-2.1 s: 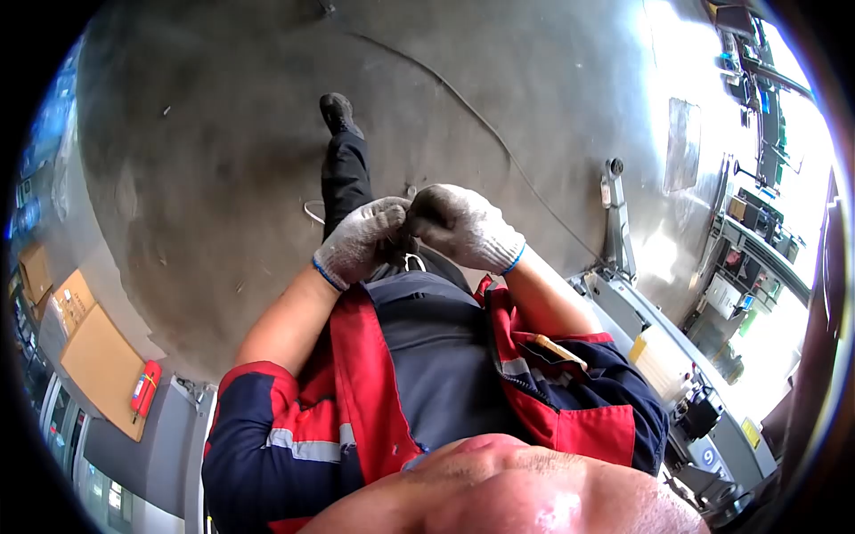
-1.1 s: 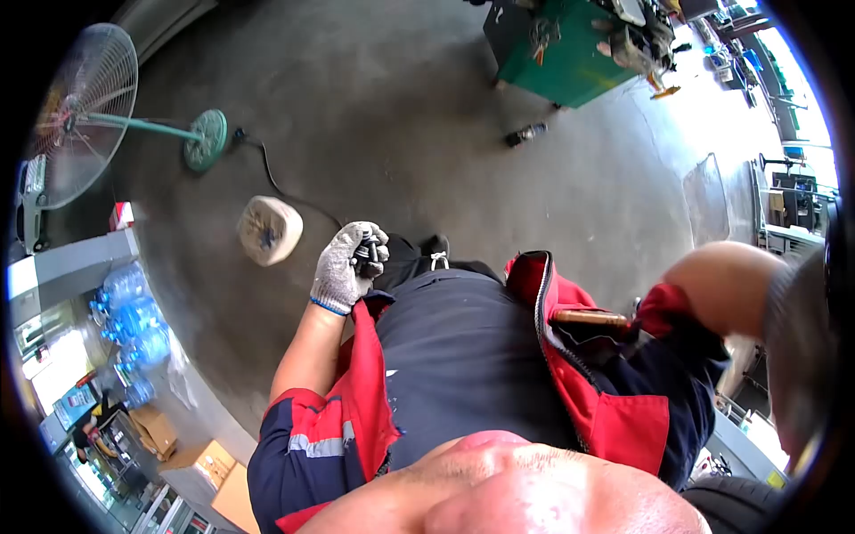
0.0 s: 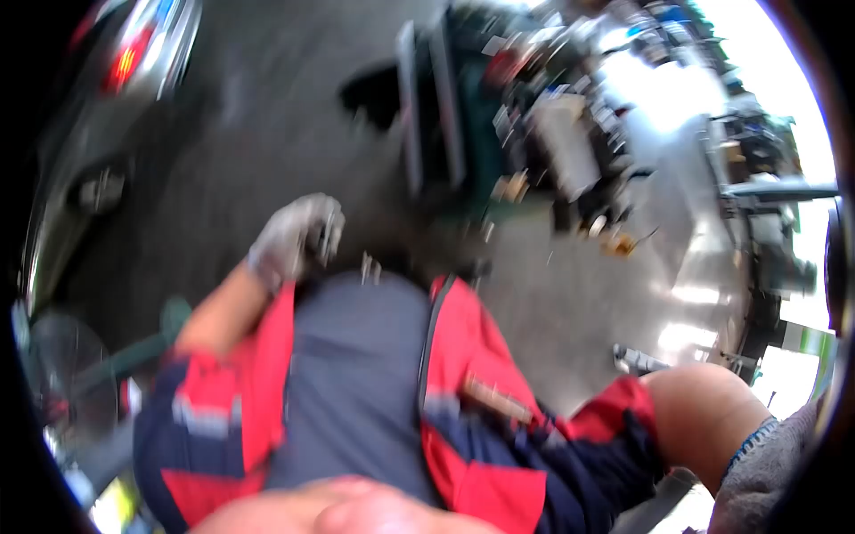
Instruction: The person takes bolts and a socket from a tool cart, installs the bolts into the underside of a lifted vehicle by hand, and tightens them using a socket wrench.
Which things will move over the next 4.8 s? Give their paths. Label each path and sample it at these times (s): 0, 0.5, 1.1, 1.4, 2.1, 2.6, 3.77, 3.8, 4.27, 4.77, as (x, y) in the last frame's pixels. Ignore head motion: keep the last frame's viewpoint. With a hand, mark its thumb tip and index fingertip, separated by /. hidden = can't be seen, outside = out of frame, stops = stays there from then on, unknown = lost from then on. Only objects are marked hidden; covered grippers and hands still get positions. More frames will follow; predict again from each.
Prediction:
handful of bolts: (322, 238) (380, 159) (442, 89) (448, 89) (451, 93) (416, 82) (400, 22) (396, 23) (362, 14) (284, 19)
deep chrome socket with extension: hidden hidden (616, 4) (616, 4) (616, 4) (539, 142) (434, 18) (430, 17) (385, 9) outside
ratchet wrench with dark grip: hidden hidden (506, 49) (506, 49) (506, 49) (506, 49) (506, 49) (506, 49) (504, 59) (502, 68)

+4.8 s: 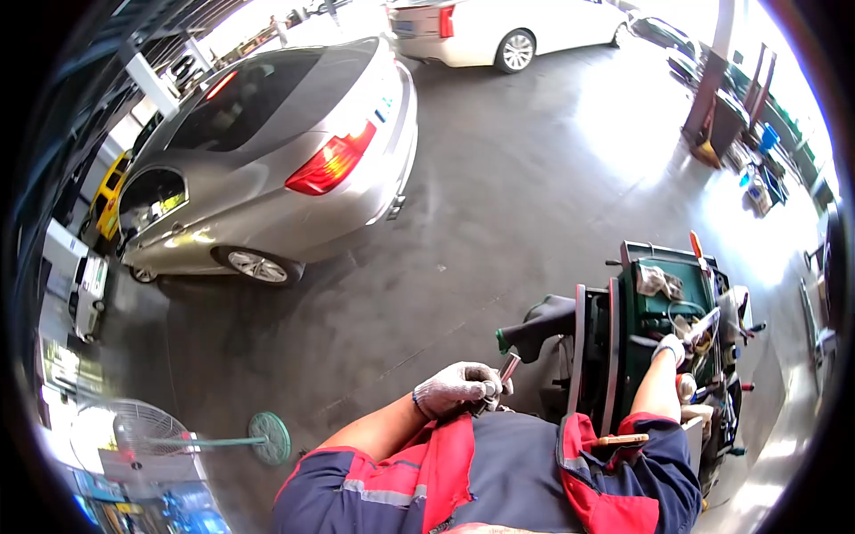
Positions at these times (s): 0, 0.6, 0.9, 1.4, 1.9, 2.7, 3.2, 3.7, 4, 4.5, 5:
handful of bolts: (484, 399) (463, 408) (480, 418) (480, 421) (472, 430) (489, 432) (477, 439) hidden hidden hidden hidden
deep chrome socket with extension: (508, 370) (487, 379) (501, 392) (503, 395) (485, 401) (505, 406) (484, 411) (492, 443) (497, 460) (501, 457) (493, 435)
ratchet wrench with dark grip: (651, 343) (636, 364) (633, 375) (632, 363) (674, 307) (679, 301) stops
left hand: (489, 392)/(495, 393) (466, 393)/(477, 397) (482, 402)/(487, 405) (483, 406)/(492, 406) (467, 417)/(478, 415) (494, 418)/(502, 418) (479, 427)/(490, 422) (479, 463)/(484, 463) (478, 485)/(485, 480) (481, 481)/(489, 474) (477, 463)/(485, 458)
right hand: (662, 354)/(662, 357) (693, 338)/(676, 332) (688, 352)/(665, 357) (681, 333)/(664, 340) (681, 301)/(686, 298) (613, 352)/(611, 349) (505, 446)/(508, 431) (502, 472)/(493, 460) (505, 482)/(500, 470) (508, 478)/(499, 469) (505, 460)/(499, 451)

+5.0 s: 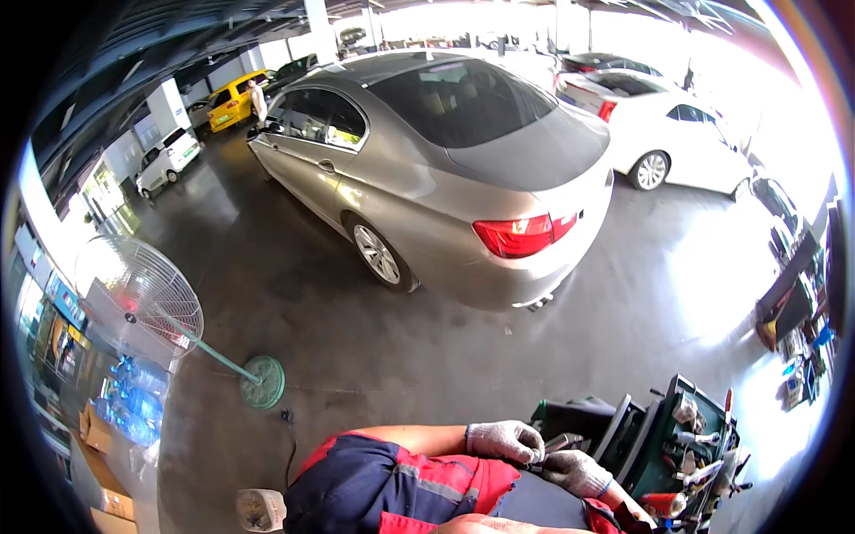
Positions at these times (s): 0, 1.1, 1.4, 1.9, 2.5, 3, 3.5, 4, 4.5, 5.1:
handful of bolts: hidden hidden (571, 470) (623, 514) (624, 532) hidden hidden hidden hidden (637, 492)
deep chrome socket with extension: (557, 443) (562, 436) (598, 467) outside outside (635, 515) hidden hidden hidden (630, 516)
left hand: (532, 462)/(536, 462) (532, 456)/(542, 456) (569, 471)/(570, 474) (635, 501)/(630, 508) outside (638, 518)/(627, 521) (638, 512)/(622, 516) (611, 524)/(600, 526) (635, 520)/(618, 520) (644, 499)/(640, 501)
right hand: (543, 475)/(538, 468) (568, 438)/(564, 429) (598, 468)/(588, 463) outside/(622, 533) outside (635, 522)/(634, 525) (639, 508)/(647, 509) (608, 531)/outside (634, 518)/(638, 516) (638, 518)/(634, 516)

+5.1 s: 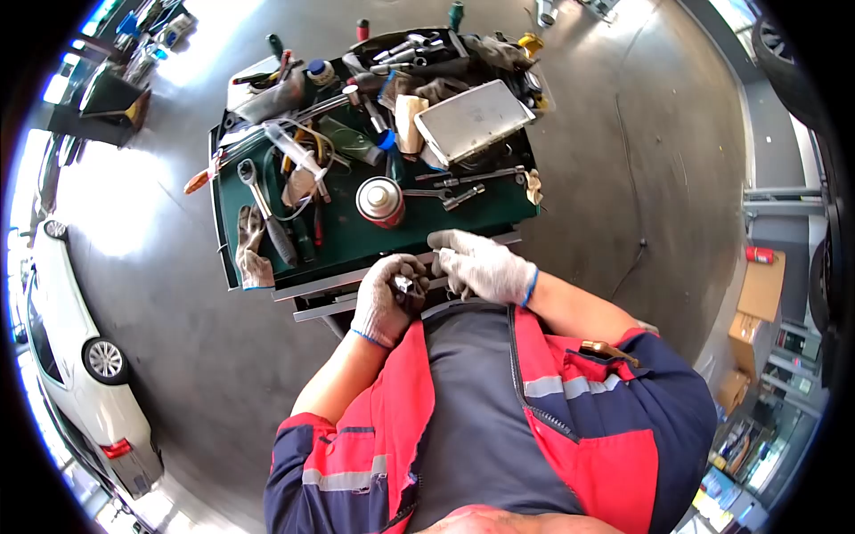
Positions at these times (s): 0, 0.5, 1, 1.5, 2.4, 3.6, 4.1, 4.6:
handful of bolts: (406, 287) (518, 293) hidden hidden hidden hidden hidden hidden
deep chrome socket with extension: (445, 267) hidden hidden hidden (767, 266) (776, 231) (780, 232) (788, 234)
left hand: (402, 259)/(412, 267) (533, 269)/(533, 277) (654, 307)/(659, 317) (714, 262)/(715, 273) (768, 263)/(758, 263) (771, 222)/(769, 227) (779, 226)/(776, 230) (792, 229)/(788, 228)
right hand: (443, 259)/(432, 247) (551, 316)/(552, 289) (651, 329)/(656, 320) (720, 274)/(723, 270) (771, 274)/(771, 271) (783, 237)/(781, 233) stops

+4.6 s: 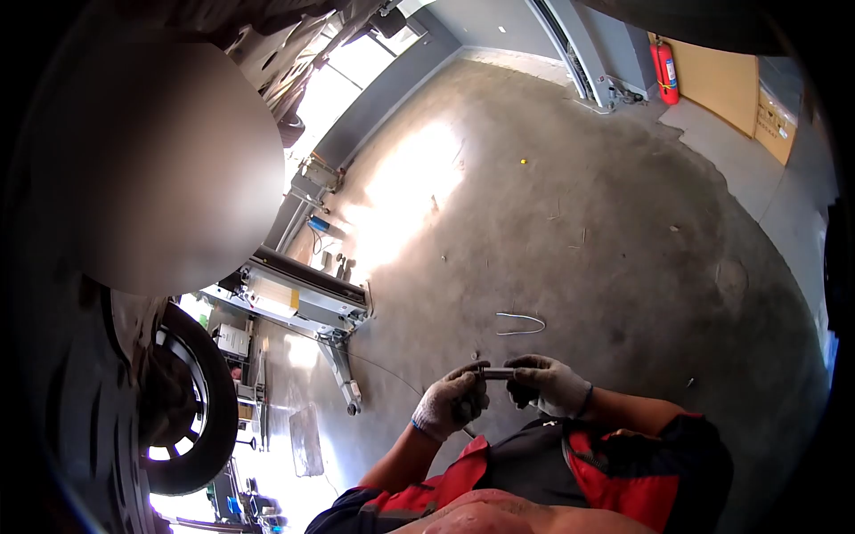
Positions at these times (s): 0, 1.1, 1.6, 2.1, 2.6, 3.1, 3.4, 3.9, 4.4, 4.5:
deep chrome socket with extension: (498, 374) (280, 48) (267, 47) (269, 40) (265, 50) (266, 38) (273, 41) (271, 44) stops
left hand: (469, 375)/(483, 365) (498, 380)/(507, 366) (503, 376)/(511, 363) (495, 377)/(499, 364) (503, 371)/(511, 362) (497, 381)/(503, 369) (498, 381)/(503, 370) (491, 383)/(498, 370) (497, 390)/(502, 376) (498, 390)/(502, 376)
right hand: (519, 370)/(506, 368) (297, 63)/(291, 56) (269, 73)/(285, 59) (272, 51)/(279, 41) (254, 78)/(277, 69) (286, 39)/(279, 67) (288, 41)/(283, 52) (295, 55)/(285, 66) stops

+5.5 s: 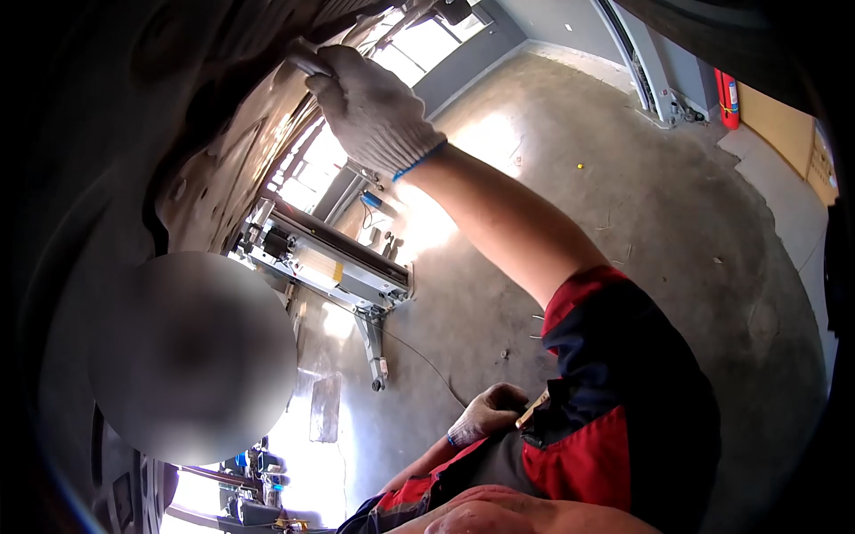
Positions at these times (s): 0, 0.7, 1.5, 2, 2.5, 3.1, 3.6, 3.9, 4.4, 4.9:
left hand: (519, 414)/(524, 396) (510, 400)/(518, 383) (513, 409)/(524, 393) (512, 405)/(520, 391) (401, 257)/(400, 243) (304, 125)/(300, 123) (304, 122)/(301, 121) (298, 129)/(298, 125) (293, 133)/(293, 125) (297, 127)/(301, 124)
right hand: (312, 85)/(319, 62) (303, 86)/(335, 86) (309, 82)/(325, 98) (298, 84)/(311, 107) (320, 101)/(323, 97) (328, 81)/(331, 78) (334, 68)/(323, 75) (337, 73)/(324, 84) (336, 66)/(321, 94) (327, 89)/(309, 93)

